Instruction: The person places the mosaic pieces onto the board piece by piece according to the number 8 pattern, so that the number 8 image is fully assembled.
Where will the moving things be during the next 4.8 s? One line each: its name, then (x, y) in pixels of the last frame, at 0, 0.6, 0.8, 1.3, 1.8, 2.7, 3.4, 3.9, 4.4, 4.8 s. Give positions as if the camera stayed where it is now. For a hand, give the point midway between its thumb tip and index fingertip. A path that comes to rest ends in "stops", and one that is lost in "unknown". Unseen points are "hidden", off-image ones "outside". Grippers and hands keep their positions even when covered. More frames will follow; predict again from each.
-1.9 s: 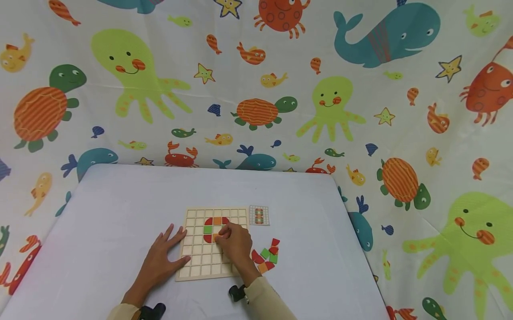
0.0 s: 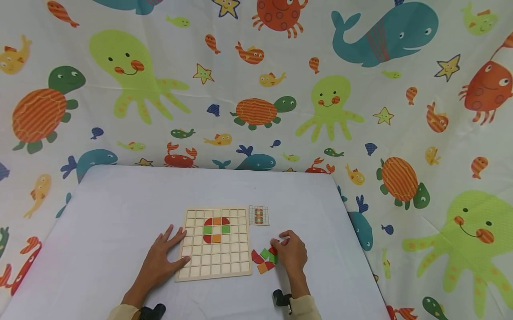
red quarter-circle tile: (276, 243) (277, 238) (276, 238) (257, 238) (242, 235) (226, 238) stops
right hand: (272, 240) (267, 239) (266, 239) (255, 235) (239, 234) (223, 235) (222, 233) (222, 225) (234, 228) (250, 234)

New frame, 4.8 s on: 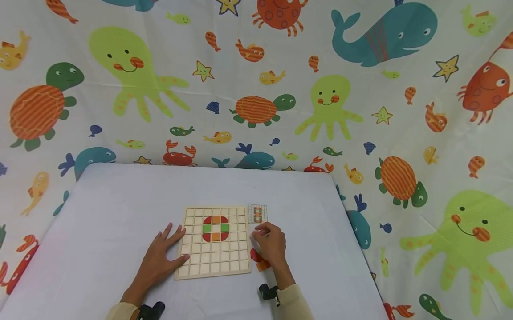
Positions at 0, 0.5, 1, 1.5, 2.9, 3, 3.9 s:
red quarter-circle tile: (253, 252) (252, 252) (253, 251) (250, 242) (206, 246) stops
right hand: (249, 232) (249, 250) (248, 254) (247, 240) (202, 244) (202, 244) (207, 241)

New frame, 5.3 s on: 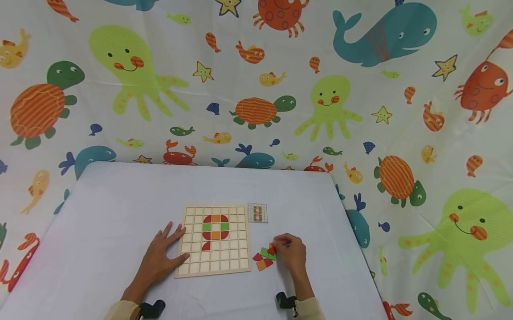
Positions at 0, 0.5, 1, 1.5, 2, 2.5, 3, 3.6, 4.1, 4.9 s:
orange square tile: (273, 245) (271, 239) (269, 244) (265, 241) (244, 240) (221, 245) (216, 245) stops
right hand: (270, 242) (271, 238) (267, 243) (263, 240) (241, 240) (219, 244) (214, 244) (220, 241) (249, 238) (253, 256)

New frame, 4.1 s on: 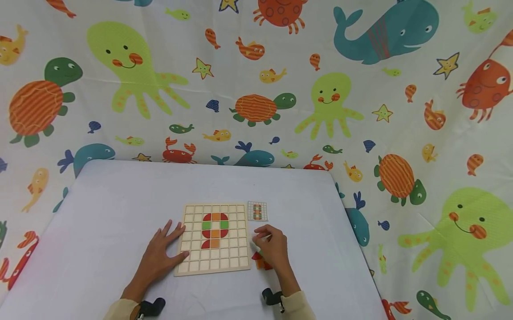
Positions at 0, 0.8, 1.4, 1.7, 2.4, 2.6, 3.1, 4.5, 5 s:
red quarter-circle tile: (256, 256) (256, 254) (255, 251) (257, 250) (237, 234) (230, 238) (224, 243) stops
right hand: (249, 236) (252, 254) (252, 253) (251, 251) (231, 237) (223, 240) (217, 245) (221, 242) (241, 237)

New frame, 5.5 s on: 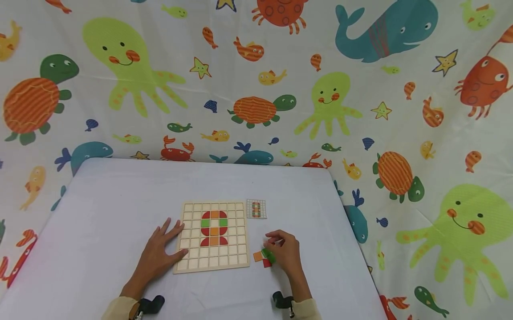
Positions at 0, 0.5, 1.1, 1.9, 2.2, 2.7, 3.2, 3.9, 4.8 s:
green square tile: (266, 252) (266, 251) (268, 250) (245, 247) (234, 247) (213, 252) (205, 252) stops
right hand: (260, 241) (260, 253) (262, 252) (242, 246) (231, 246) (209, 250) (202, 249) (198, 249) (246, 246)

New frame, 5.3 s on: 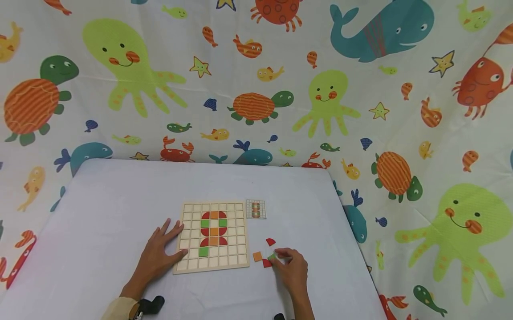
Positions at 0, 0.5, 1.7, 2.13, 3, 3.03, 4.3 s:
green square tile: (273, 258) (272, 258) (224, 249) stops
right hand: (268, 257) (267, 259) (220, 248) (218, 249) (222, 247) (224, 247) (264, 244)

